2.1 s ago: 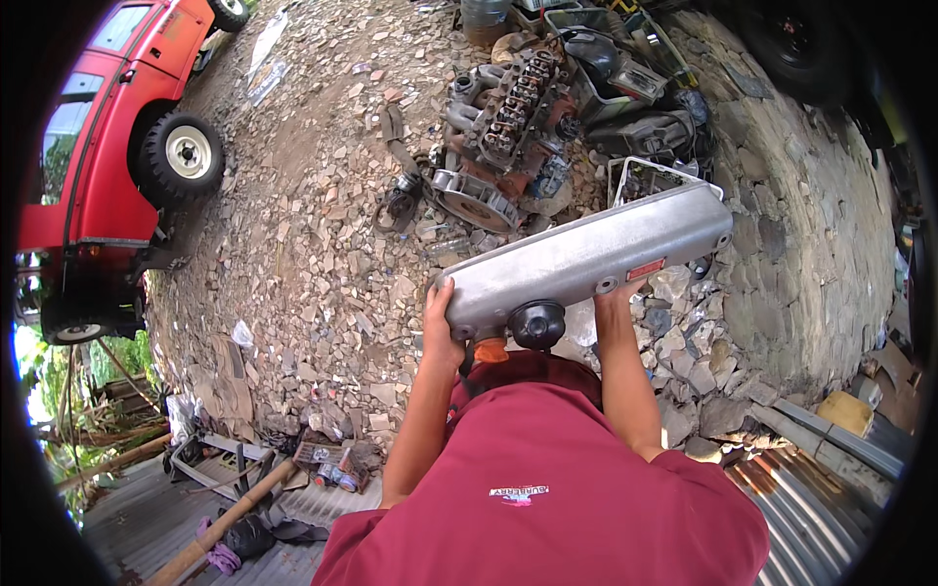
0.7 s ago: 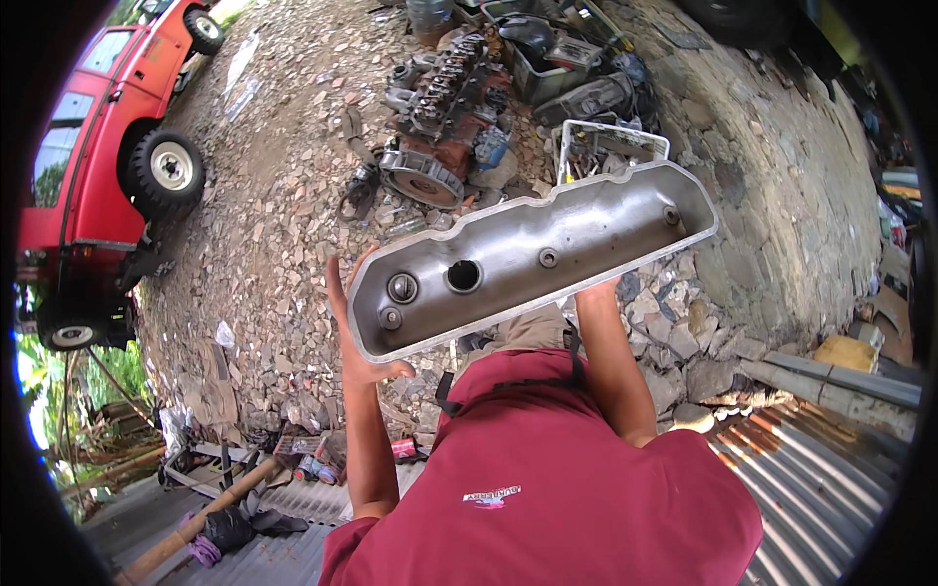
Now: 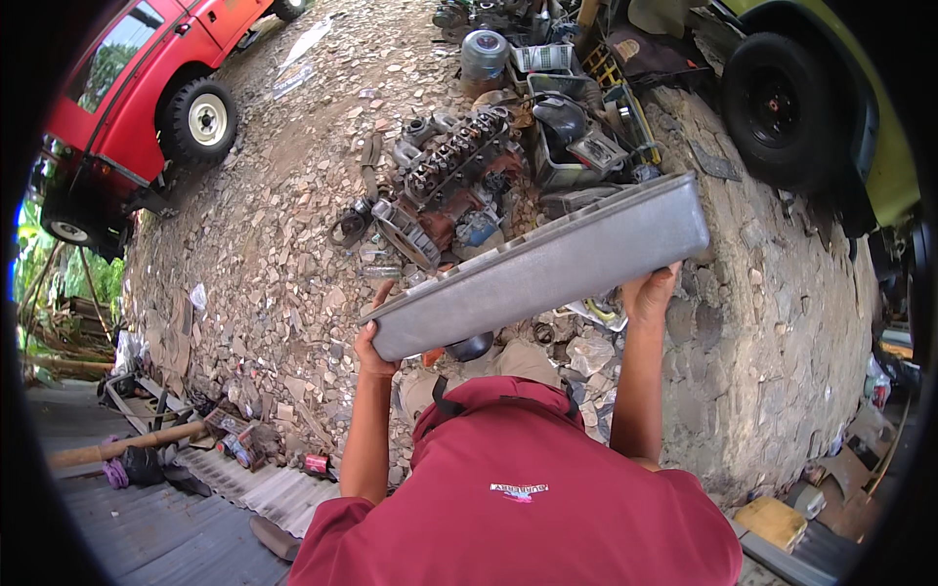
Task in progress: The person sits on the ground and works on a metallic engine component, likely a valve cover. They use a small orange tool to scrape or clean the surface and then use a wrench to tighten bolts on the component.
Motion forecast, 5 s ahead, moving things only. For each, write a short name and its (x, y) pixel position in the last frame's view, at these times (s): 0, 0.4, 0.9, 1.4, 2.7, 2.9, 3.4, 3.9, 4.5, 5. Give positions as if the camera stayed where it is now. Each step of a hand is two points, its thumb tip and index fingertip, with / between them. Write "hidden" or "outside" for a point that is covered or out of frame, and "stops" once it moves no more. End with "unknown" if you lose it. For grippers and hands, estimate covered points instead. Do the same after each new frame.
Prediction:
silver valve cover: (535, 271) (528, 268) (504, 242) (470, 202) (476, 158) (476, 166) (479, 169) (430, 114) (454, 85) (470, 133)
left hand: (374, 324)/(389, 284) (380, 307)/(392, 294) (396, 302)/(392, 289) (369, 242)/(382, 238) (398, 192)/(415, 203) (405, 204)/(420, 217) (417, 216)/(417, 210) (341, 111)/(350, 105) (408, 53)/(420, 63) (429, 177)/(433, 187)
right hand: (668, 276)/(668, 218) (654, 230)/(655, 224) (625, 198)/(632, 205) (580, 164)/(586, 168) (516, 101)/(531, 121) (512, 106)/(526, 125) (536, 120)/(530, 144) (486, 73)/(479, 51) (460, 63)/(443, 40) (478, 78)/(480, 65)

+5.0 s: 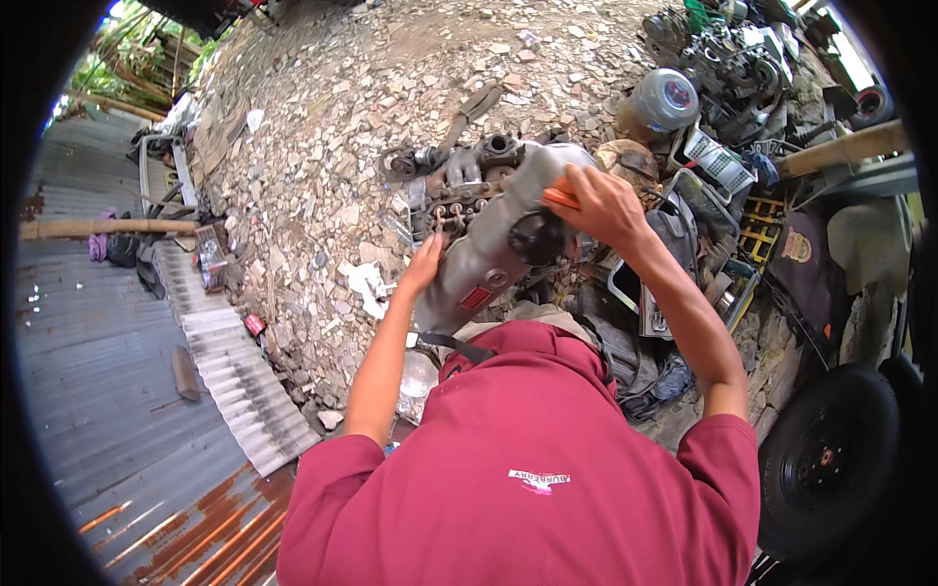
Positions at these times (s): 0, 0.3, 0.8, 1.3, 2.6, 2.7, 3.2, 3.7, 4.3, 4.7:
silver valve cover: (503, 239) (516, 253) (508, 254) (499, 221) (498, 213) (497, 213) (498, 214) (504, 217) stops
left hand: (438, 236)/(448, 237) (417, 289)/(429, 288) (401, 257)/(413, 258) (392, 224)/(404, 230) (396, 231)/(410, 229) (398, 232)/(409, 230) (410, 235)/(407, 232) (421, 235)/(405, 229) (415, 245)/(394, 239) (425, 243)/(397, 233)
right hand: (547, 203)/(572, 180) (591, 221)/(611, 215) (601, 239)/(612, 239) (591, 193)/(603, 203) (577, 183)/(591, 195) (575, 182)/(590, 194) (575, 187)/(588, 197) (609, 213)/(608, 214) (570, 227)/(590, 217) (578, 224)/(594, 213)

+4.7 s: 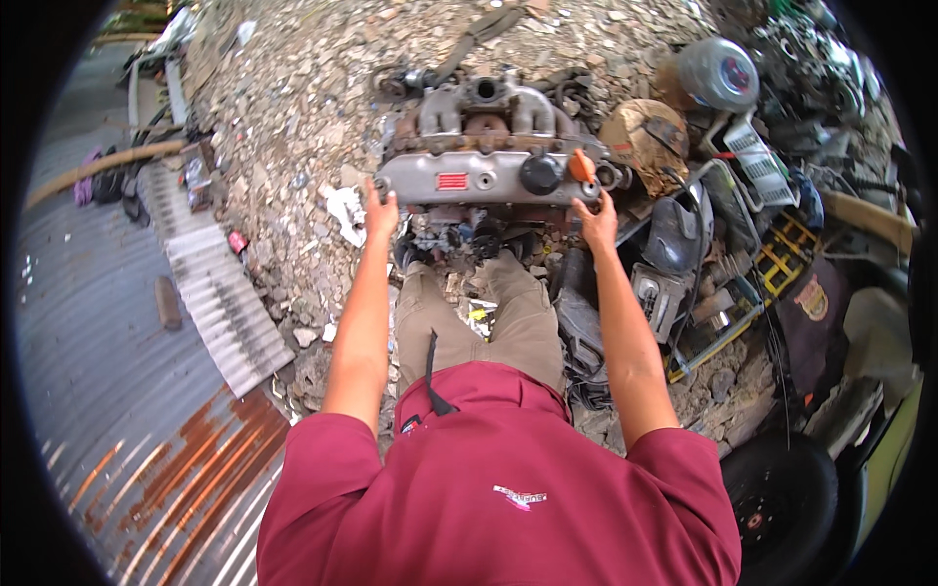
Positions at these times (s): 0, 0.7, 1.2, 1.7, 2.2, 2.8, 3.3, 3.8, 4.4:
white rag: (346, 211) (346, 211) (346, 211) (346, 211) (347, 202) (326, 208) stops
left hand: (393, 194)/(364, 178) (384, 256)/(383, 246) (302, 274)/(307, 265) (338, 250)/(337, 246) (350, 212)/(340, 213) (315, 214)/(313, 216) (348, 197)/(345, 194) (367, 192)/(357, 191) (356, 192)/(362, 191)
right hand: (572, 200)/(597, 189) (574, 211)/(601, 209) (375, 256)/(381, 251) (388, 238)/(395, 234) (382, 197)/(387, 192) (388, 181)/(394, 173) (393, 179)/(399, 176) (394, 191)/(396, 185) (386, 184)/(386, 177)

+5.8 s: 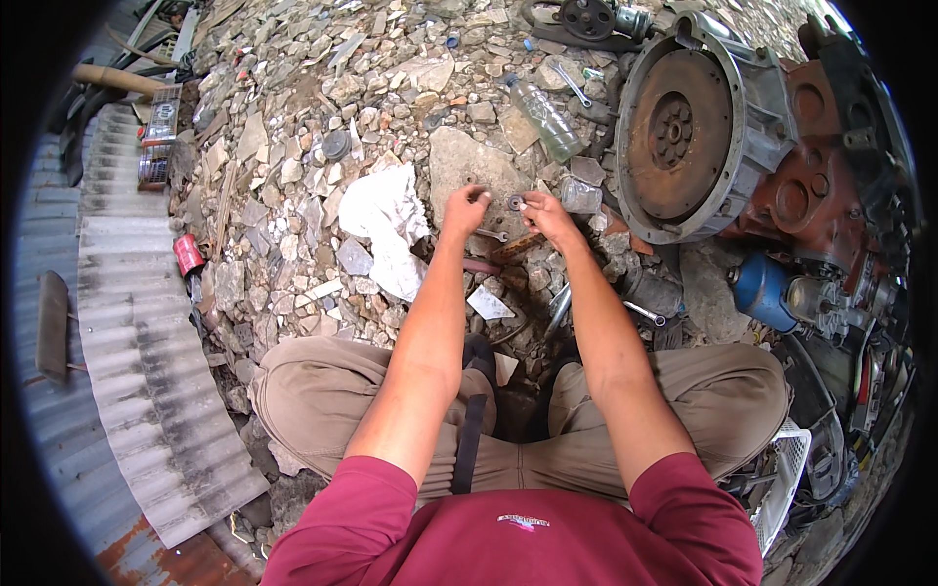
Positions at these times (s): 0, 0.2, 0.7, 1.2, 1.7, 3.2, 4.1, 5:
long metal bolt: (526, 204) (516, 207) (540, 186) (508, 189) (503, 151) (589, 12) hidden hidden
round metal washer: (514, 202) (509, 207) (480, 208) (453, 210) (453, 161) (615, 17) hidden hidden
left hand: (487, 195)/(483, 190) (511, 207)/(511, 204) (447, 179)/(459, 185) (454, 208)/(445, 212) (454, 164)/(448, 162) (608, 37)/(593, 1) unknown
right hand: (516, 206)/(514, 199) (513, 209)/(509, 204) (538, 189)/(533, 192) (505, 199)/(506, 186) (495, 159)/(499, 150) (606, 45)/(622, 30) unknown

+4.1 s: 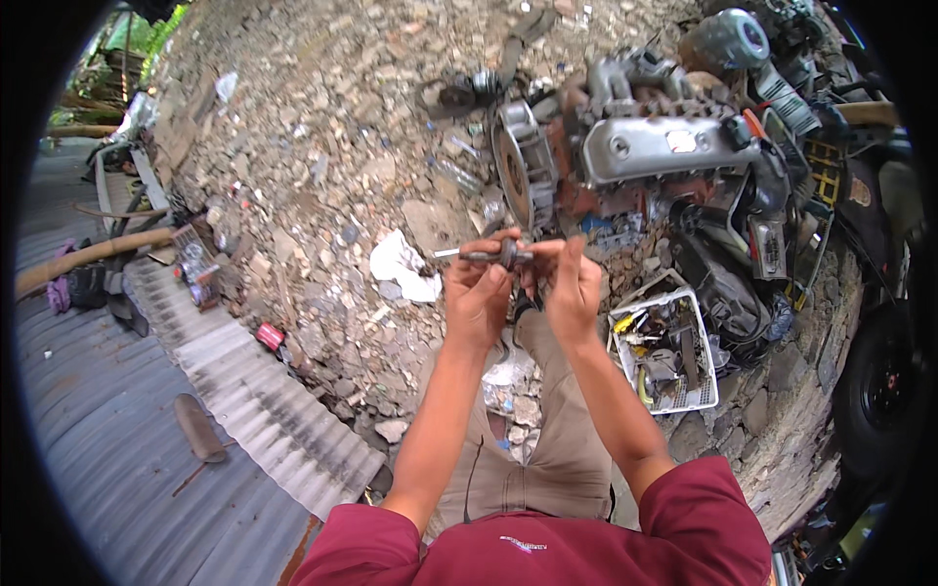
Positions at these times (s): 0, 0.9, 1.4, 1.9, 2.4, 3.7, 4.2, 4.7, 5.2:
long metal bolt: (491, 256) (644, 401) (789, 227) (760, 148) (749, 146) (759, 156) (758, 155) (751, 139) (744, 141)
round metal washer: (509, 253) (644, 404) hidden hidden hidden hidden hidden hidden hidden
left hand: (493, 275)/(492, 246) (603, 365)/(627, 366) (685, 197)/(671, 197) (693, 173)/(682, 116) stops
right hand: (564, 240)/(525, 256) (652, 450)/(700, 417) (784, 237)/(792, 221) (758, 160)/(765, 146) (746, 158)/(753, 141) (757, 162)/(765, 152) (756, 160)/(762, 151) (751, 149)/(756, 133) (744, 150)/(748, 137)

